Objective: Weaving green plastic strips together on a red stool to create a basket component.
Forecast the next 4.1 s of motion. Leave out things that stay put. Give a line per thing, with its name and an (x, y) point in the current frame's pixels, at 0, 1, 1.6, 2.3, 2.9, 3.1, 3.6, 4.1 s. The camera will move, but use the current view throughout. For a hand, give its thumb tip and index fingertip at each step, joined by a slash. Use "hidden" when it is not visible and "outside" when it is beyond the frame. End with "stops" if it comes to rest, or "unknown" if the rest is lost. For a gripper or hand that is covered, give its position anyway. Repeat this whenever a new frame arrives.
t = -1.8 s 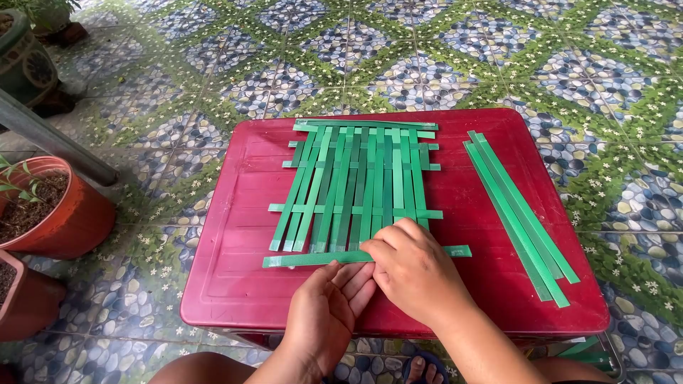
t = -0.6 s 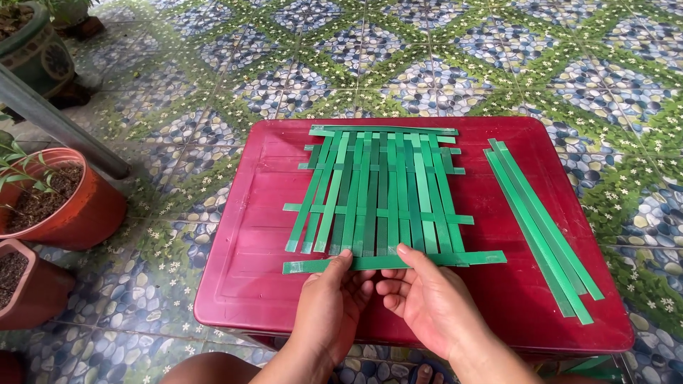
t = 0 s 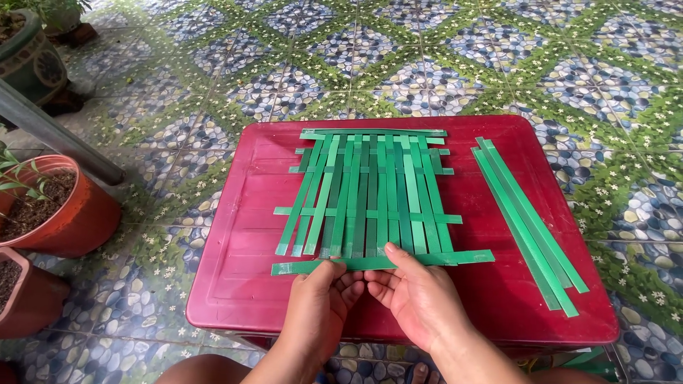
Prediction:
left hand: (343, 265)/(348, 264) (349, 266)/(348, 264) (352, 266)/(353, 263) (340, 243)/(345, 250) (338, 242)/(344, 248) (337, 242)/(345, 248) (337, 237)/(343, 246) (335, 235)/(344, 243)

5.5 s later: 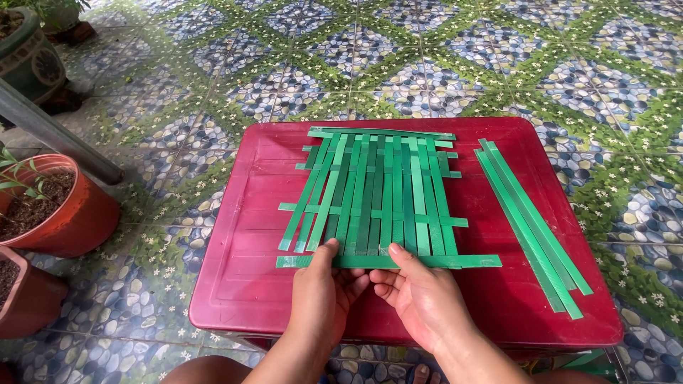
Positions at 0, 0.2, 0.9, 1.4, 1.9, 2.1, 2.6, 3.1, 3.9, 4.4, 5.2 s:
left hand: (332, 242)/(342, 248) (326, 237)/(342, 243) (328, 246)/(338, 249) (338, 245)/(345, 247) (339, 249)/(345, 254) (327, 253)/(336, 254) (331, 250)/(339, 258) (306, 245)/(322, 240) (315, 239)/(328, 241) (320, 244)/(323, 244) (321, 241)/(325, 242)

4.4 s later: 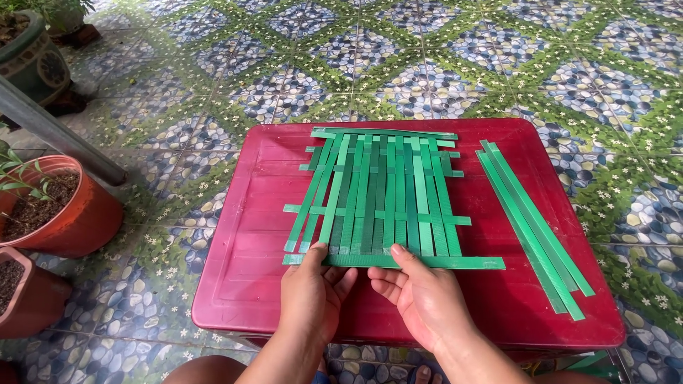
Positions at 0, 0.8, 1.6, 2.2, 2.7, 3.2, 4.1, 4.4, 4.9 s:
left hand: (321, 243)/(325, 243) (323, 241)/(327, 242) (323, 242)/(327, 242) (322, 240)/(322, 239) (318, 239)/(321, 241) (322, 243)/(324, 241) (318, 248)/(325, 246) (306, 245)/(311, 246) (316, 247)/(320, 243)

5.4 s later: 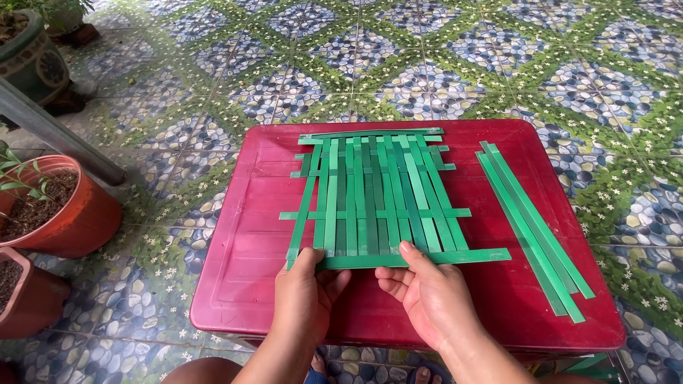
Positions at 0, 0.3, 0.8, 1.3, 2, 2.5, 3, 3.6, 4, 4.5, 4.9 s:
left hand: (319, 250)/(323, 248) (321, 251)/(322, 248) (317, 248)/(324, 251) (327, 249)/(329, 247) (331, 247)/(331, 251) (292, 243)/(310, 244) (311, 243)/(312, 248) (314, 241)/(315, 250) (318, 245)/(320, 248) stops

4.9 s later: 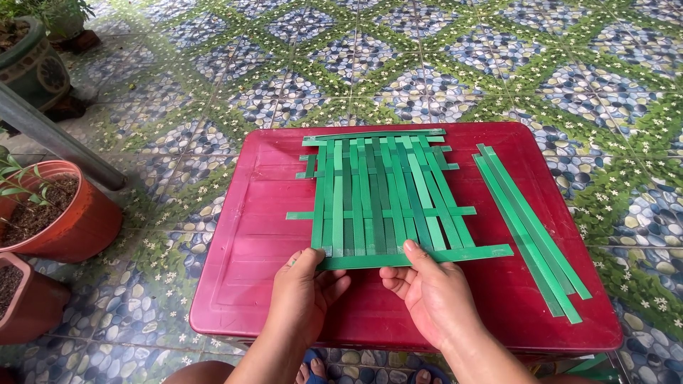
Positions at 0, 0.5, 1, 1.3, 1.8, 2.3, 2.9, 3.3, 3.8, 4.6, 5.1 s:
woven green plastic strip panel: (382, 198) (382, 199) (392, 201) (394, 200) (395, 199) (396, 197) (386, 196) (380, 198) (375, 200) (371, 200) (365, 203)
left hand: (320, 251)/(320, 254) (321, 254)/(319, 253) (337, 264)/(332, 271) (342, 264)/(335, 273) (347, 262)/(334, 269) (351, 264)/(337, 268) (344, 253)/(347, 264) (347, 262)/(344, 273) (351, 264)/(355, 267) (358, 263)/(358, 272) (375, 275)/(378, 297)
right hand: (408, 243)/(401, 251) (408, 243)/(403, 251) (369, 277)/(364, 280) (369, 279)/(357, 276) (375, 273)/(365, 276) (377, 271)/(369, 278) (380, 267)/(381, 273) (380, 267)/(388, 273) (378, 270)/(385, 275) (379, 269)/(382, 272) (396, 259)/(392, 259)

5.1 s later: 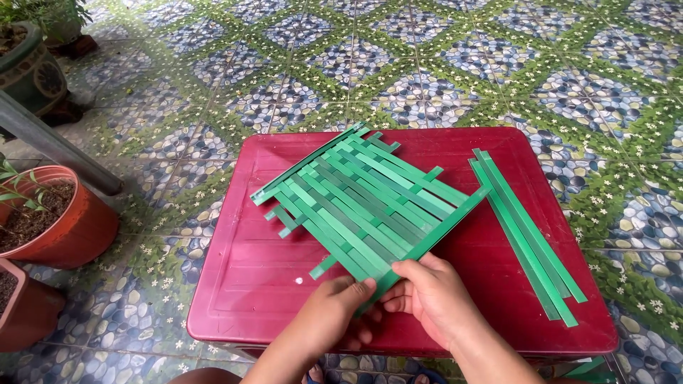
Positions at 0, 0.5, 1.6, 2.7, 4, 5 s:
woven green plastic strip panel: (363, 208) (403, 188) (367, 203) (384, 196) (354, 208) (293, 231)
left hand: (373, 280)/(376, 301) (267, 214)/(283, 215) (253, 149)/(274, 140) (219, 151)/(240, 144) (302, 184)/(304, 164) (304, 188)/(315, 161)
right hand: (394, 264)/(390, 263) (472, 221)/(455, 213) (504, 118)/(505, 68) (579, 128)/(592, 82) (405, 158)/(437, 99) (296, 154)/(278, 134)

